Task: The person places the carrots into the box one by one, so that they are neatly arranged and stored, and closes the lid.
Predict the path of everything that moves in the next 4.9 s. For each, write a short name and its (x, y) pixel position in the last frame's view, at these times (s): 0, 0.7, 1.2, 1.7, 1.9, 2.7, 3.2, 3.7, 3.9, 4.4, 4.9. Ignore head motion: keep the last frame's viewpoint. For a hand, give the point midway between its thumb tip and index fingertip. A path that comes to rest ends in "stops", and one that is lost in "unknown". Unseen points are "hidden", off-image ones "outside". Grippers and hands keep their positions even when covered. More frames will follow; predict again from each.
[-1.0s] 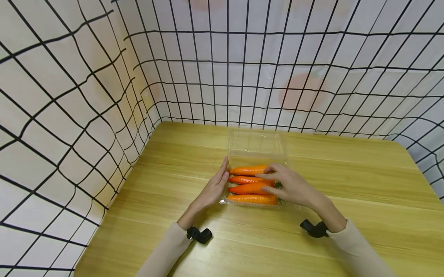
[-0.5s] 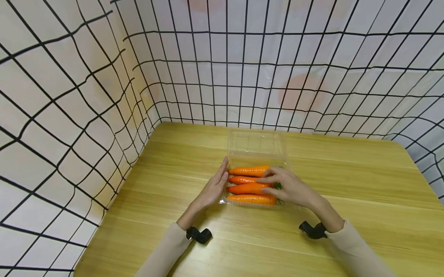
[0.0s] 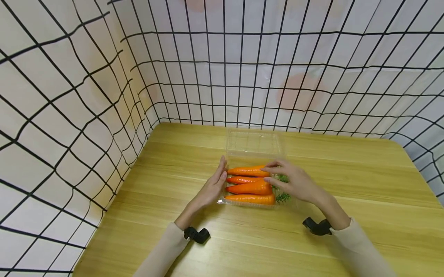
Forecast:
clear plastic box with hinged lid: (255, 168) (255, 168) (255, 168) (255, 169) (256, 167) (257, 159) (258, 161) (259, 164) (260, 166) (261, 175) (260, 180)
left hand: (228, 163) (220, 145) (223, 136) (224, 135) (223, 132) (223, 129) (220, 133) (219, 135) (220, 138) (219, 147) (223, 158)
right hand: (266, 175) (298, 141) (295, 139) (291, 139) (292, 138) (301, 134) (305, 137) (307, 143) (309, 147) (311, 157) (307, 168)

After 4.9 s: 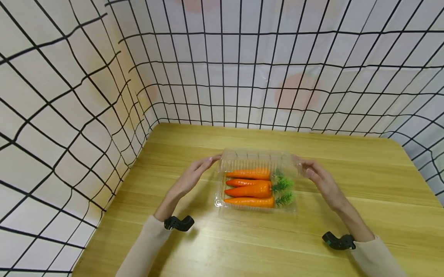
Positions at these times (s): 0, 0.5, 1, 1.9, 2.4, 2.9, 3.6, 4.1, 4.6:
left hand: (221, 157) (225, 164) (225, 168) (226, 173) (225, 172) (225, 178) stops
right hand: (304, 167) (300, 171) (298, 176) (296, 183) (296, 183) (295, 184) (295, 187) stops

